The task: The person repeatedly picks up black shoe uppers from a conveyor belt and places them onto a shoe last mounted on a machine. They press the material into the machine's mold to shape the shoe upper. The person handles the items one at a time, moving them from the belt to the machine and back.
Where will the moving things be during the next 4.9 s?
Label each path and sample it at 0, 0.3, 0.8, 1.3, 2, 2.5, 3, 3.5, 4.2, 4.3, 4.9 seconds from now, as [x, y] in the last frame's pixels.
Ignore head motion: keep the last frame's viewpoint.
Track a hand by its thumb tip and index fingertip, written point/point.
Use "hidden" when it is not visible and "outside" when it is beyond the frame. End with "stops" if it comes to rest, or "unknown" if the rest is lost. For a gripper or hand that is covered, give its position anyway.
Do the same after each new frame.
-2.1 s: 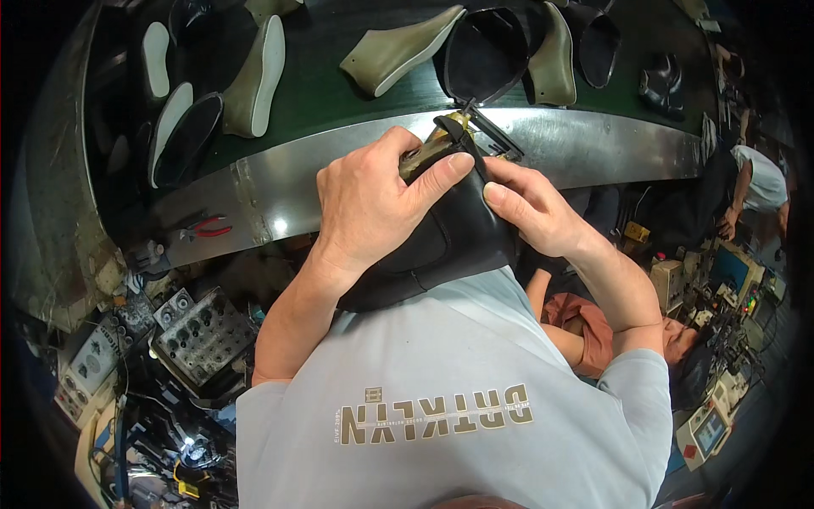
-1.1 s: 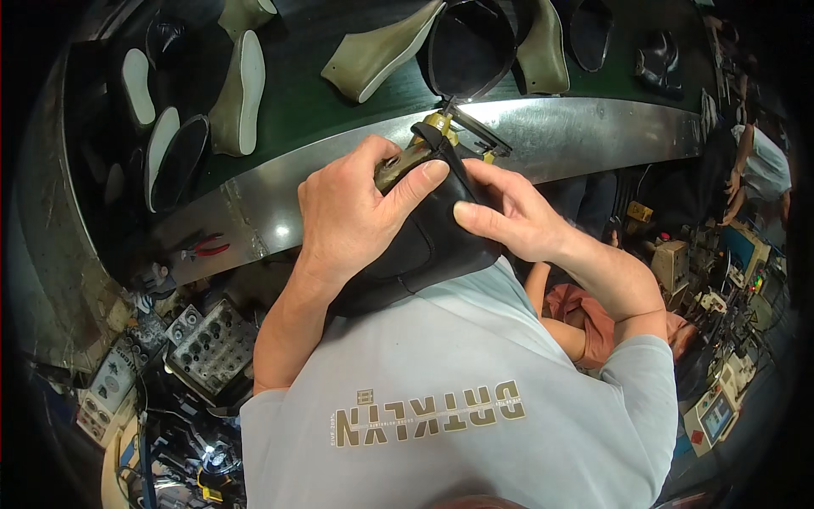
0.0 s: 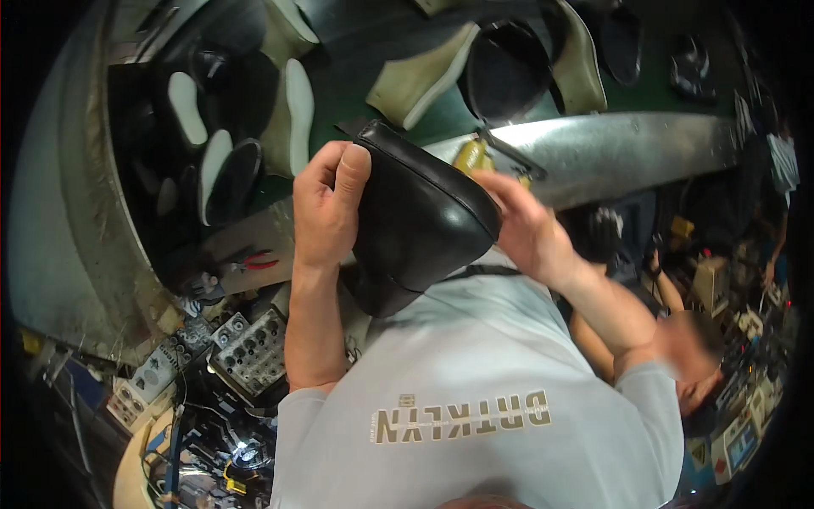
black boot upper on an olive last: [415, 214] [463, 126] [666, 93] [674, 51] [674, 51] hidden hidden hidden hidden hidden hidden
black leather boot upper: [618, 43] [618, 43] [618, 43] [618, 43] [538, 1] [466, 236] [453, 185] [362, 153] [417, 150] [418, 182] [365, 279]
olive green shoe last: [577, 66] [577, 66] [577, 66] [577, 66] [577, 66] [577, 66] [577, 66] [594, 74] [564, 87] [532, 93] [364, 210]
left hand: [369, 149]/[378, 164] [379, 50]/[410, 76] [494, 109]/[491, 103] [503, 110]/[501, 109] outside [346, 267]/[375, 240] [398, 223]/[463, 161] [302, 188]/[321, 164] [312, 242]/[337, 201] [326, 272]/[340, 236] [318, 364]/[315, 339]
right hand: [516, 204]/[466, 178] [454, 251]/[501, 143] [681, 105]/[654, 101] [642, 16]/[624, 22] [673, 33]/outside [576, 232]/[519, 215] [570, 183]/[507, 176] [591, 14]/[605, 9] [603, 54]/[605, 36] [548, 77]/[534, 65] [323, 250]/[317, 224]

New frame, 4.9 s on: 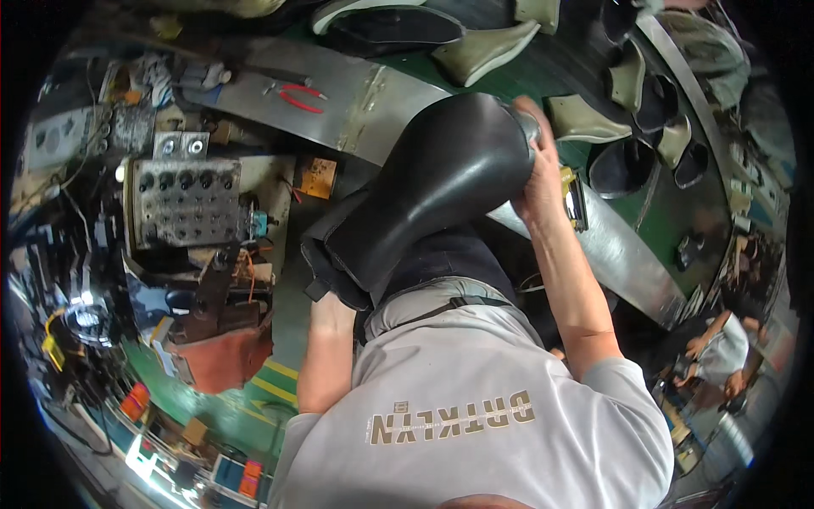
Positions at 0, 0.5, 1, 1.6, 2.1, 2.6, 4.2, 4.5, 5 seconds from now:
black leather boot upper: [426, 191] [411, 165] [378, 195] [201, 297] [145, 324] [123, 292] [109, 294] [119, 289] [123, 280]
olive green shoe last: [524, 132] [365, 254] [413, 311] [252, 410] [186, 385] [147, 318] [143, 338] [144, 330] [146, 311]
left hand: [354, 226]/[365, 195] [313, 209]/[331, 194] [323, 208]/[330, 195] [164, 341]/[182, 345] [126, 370]/[126, 352] [109, 338]/[110, 320] [103, 346]/[101, 337] [112, 360]/[107, 340] [133, 338]/[129, 316]
right hand: [533, 118]/[523, 101] [473, 56]/[454, 48] [334, 65]/[315, 75] [90, 267]/[100, 267] [102, 319]/[114, 329] [97, 287]/[100, 291] [110, 283]/[119, 298] [106, 307]/[114, 308] [116, 287]/[124, 300]

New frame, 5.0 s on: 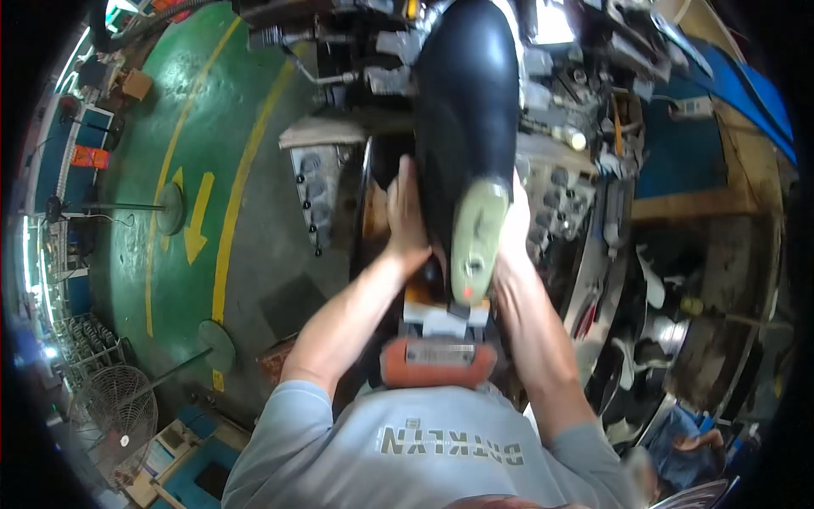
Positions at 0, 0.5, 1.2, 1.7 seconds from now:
black leather boot upper: [466, 127] [433, 180] [447, 164] [447, 164]
olive green shoe last: [477, 242] [467, 209] [486, 192] [486, 192]
left hand: [403, 167]/[431, 153] [427, 165]/[457, 150] [414, 216]/[422, 217] [426, 297]/[423, 275]
right hand: [502, 162]/[468, 158] [493, 153]/[465, 142] [523, 181]/[504, 188] [530, 305]/[521, 309]

